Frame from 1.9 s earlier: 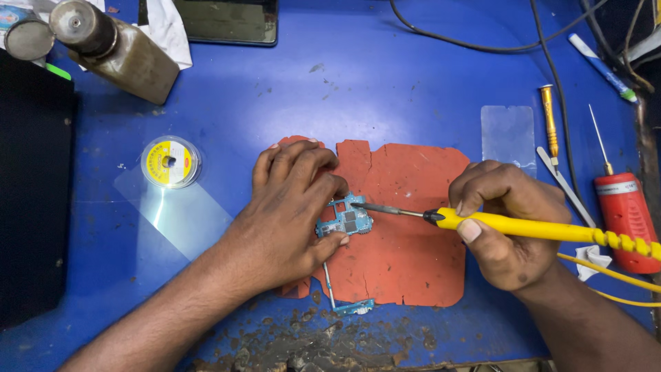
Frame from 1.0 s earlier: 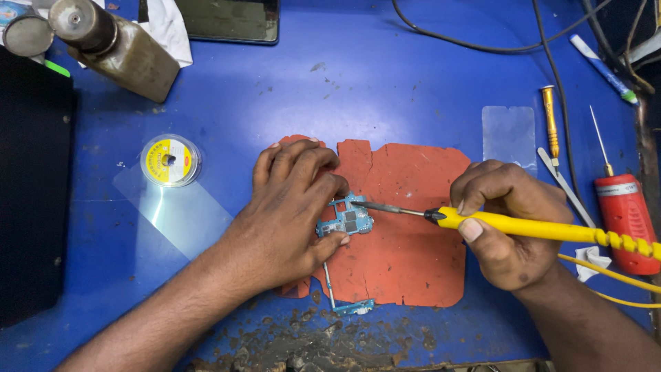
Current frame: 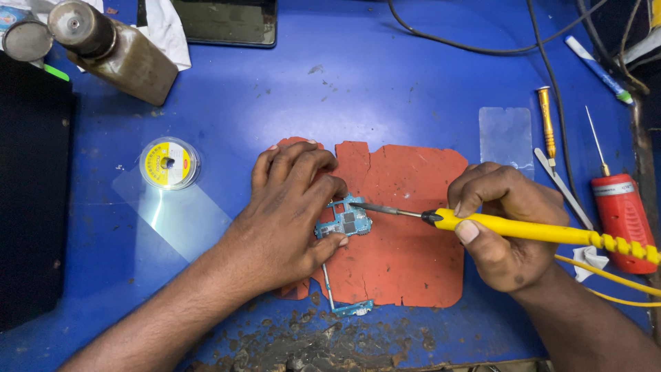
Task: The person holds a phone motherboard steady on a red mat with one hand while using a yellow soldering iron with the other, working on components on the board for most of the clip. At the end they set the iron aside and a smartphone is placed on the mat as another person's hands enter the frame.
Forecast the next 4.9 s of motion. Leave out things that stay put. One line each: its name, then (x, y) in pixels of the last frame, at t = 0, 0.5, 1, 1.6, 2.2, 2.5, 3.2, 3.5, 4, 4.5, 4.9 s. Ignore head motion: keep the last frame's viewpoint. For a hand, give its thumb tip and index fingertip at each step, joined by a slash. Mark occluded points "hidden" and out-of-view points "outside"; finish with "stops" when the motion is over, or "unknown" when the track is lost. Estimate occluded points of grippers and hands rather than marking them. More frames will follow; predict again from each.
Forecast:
yellow soldering iron: (504, 226) (495, 251) (492, 275) (554, 274) (553, 258) (570, 233) outside outside outside outside outside
blue phone motherboard: (347, 220) (339, 233) (337, 252) (364, 241) (366, 227) (372, 214) (452, 260) (464, 269) (475, 273) (482, 275) (487, 274)
left hand: (338, 242)/(339, 190) (333, 256)/(332, 206) (329, 273)/(328, 222) (353, 265)/(350, 215) (353, 248)/(346, 219) (360, 238)/(353, 209) (435, 285)/(426, 253) (450, 298)/(438, 264) (460, 303)/(448, 267) (467, 307)/(454, 269) (469, 304)/(461, 263)
right hand: (462, 215)/(466, 207) (454, 239)/(456, 233) (448, 257)/(451, 250) (517, 260)/(532, 247) (515, 246)/(531, 233) (531, 223)/(546, 211) outside outside outside outside outside

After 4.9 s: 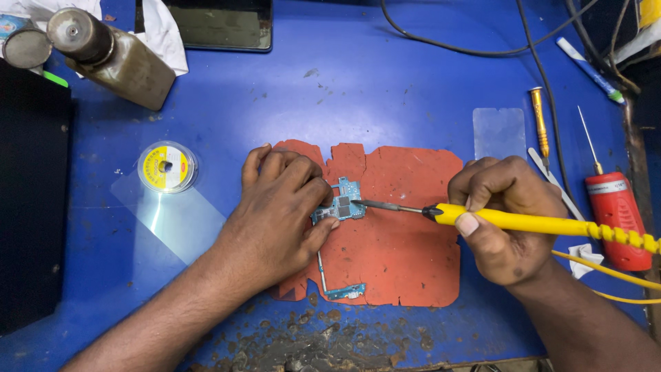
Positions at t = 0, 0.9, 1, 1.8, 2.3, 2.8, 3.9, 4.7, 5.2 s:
yellow soldering iron: (505, 220) (485, 215) (480, 215) (501, 214) (516, 212) (521, 207) (474, 207) (487, 209) (490, 216)
blue phone motherboard: (342, 207) (331, 203) (331, 203) (338, 205) (341, 202) (342, 199) (329, 197) (334, 198) (337, 202)
left hand: (332, 226)/(325, 200) (320, 223)/(313, 198) (320, 223)/(314, 198) (330, 225)/(321, 198) (332, 223)/(323, 196) (334, 220)/(325, 192) (319, 216)/(312, 191) (325, 217)/(317, 193) (326, 222)/(319, 197)
right hand: (464, 211)/(478, 201) (446, 204)/(461, 197) (444, 204)/(458, 197) (459, 204)/(472, 197) (470, 202)/(481, 195) (474, 196)/(486, 189) (440, 197)/(452, 191) (448, 199)/(460, 193) (449, 207)/(461, 200)

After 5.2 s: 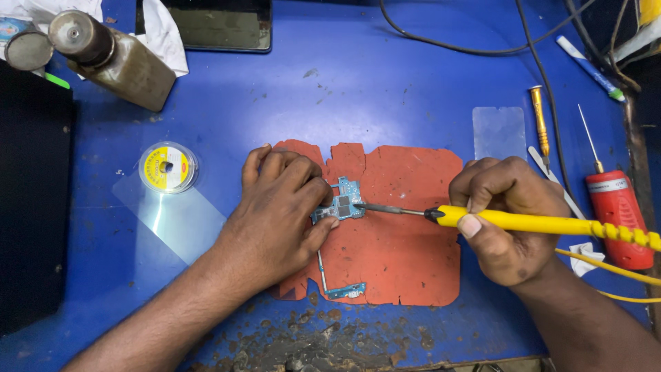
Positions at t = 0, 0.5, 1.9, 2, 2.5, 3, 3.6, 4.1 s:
yellow soldering iron: (508, 221) (491, 224) (493, 219) (493, 220) (493, 216) (489, 215) (487, 218) (484, 221)
blue phone motherboard: (342, 206) (328, 210) (331, 208) (331, 208) (333, 205) (326, 205) stops
left hand: (331, 227)/(324, 200) (317, 231)/(310, 205) (322, 229)/(313, 203) (322, 228)/(313, 204) (322, 224)/(315, 197) (315, 225)/(308, 198) stops
right hand: (463, 211)/(476, 204) (451, 213)/(465, 205) (452, 207)/(466, 200) (451, 208)/(465, 201) (451, 206)/(466, 198) (448, 204)/(463, 197) (446, 207)/(459, 200) (442, 211)/(455, 206)

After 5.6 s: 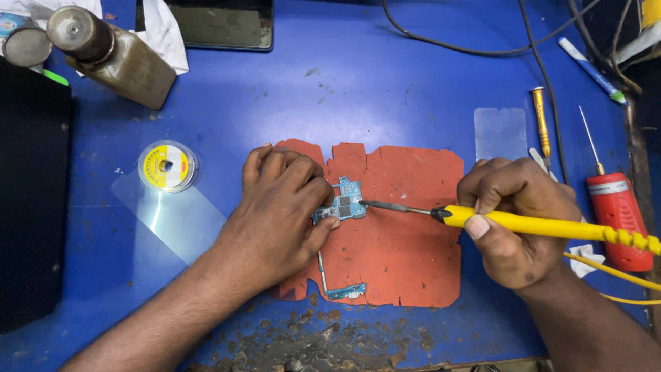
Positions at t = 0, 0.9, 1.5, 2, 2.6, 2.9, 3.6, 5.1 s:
yellow soldering iron: (514, 223) (516, 231) (517, 234) (526, 226) (529, 227) (530, 224) (530, 228) (555, 215)
blue phone motherboard: (343, 206) (341, 209) (342, 211) (347, 204) (347, 204) (345, 202) (347, 204) (358, 201)
left hand: (333, 226)/(325, 200) (331, 230)/(322, 204) (331, 232)/(324, 204) (337, 223)/(330, 198) (338, 223)/(329, 198) (336, 221)/(328, 196) (339, 223)/(330, 198) (348, 221)/(340, 194)
right hand: (472, 211)/(485, 205) (471, 220)/(484, 214) (471, 224)/(484, 216) (478, 216)/(490, 208) (481, 215)/(494, 209) (481, 214)/(494, 208) (479, 218)/(495, 212) (500, 201)/(513, 196)

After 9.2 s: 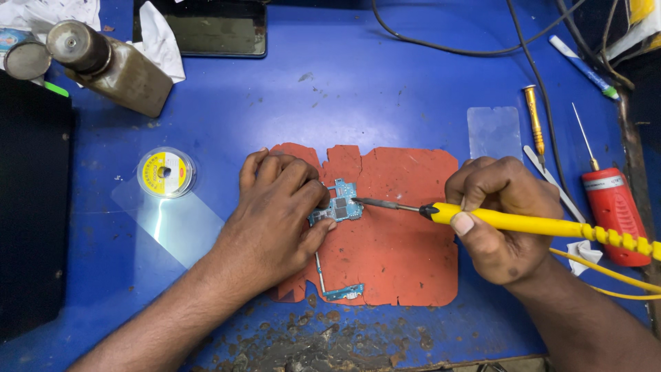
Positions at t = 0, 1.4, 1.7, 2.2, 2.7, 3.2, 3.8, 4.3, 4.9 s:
yellow soldering iron: (503, 221) (494, 219) (496, 217) (496, 215) (494, 215) (491, 213) (496, 213) (496, 215) (504, 218)

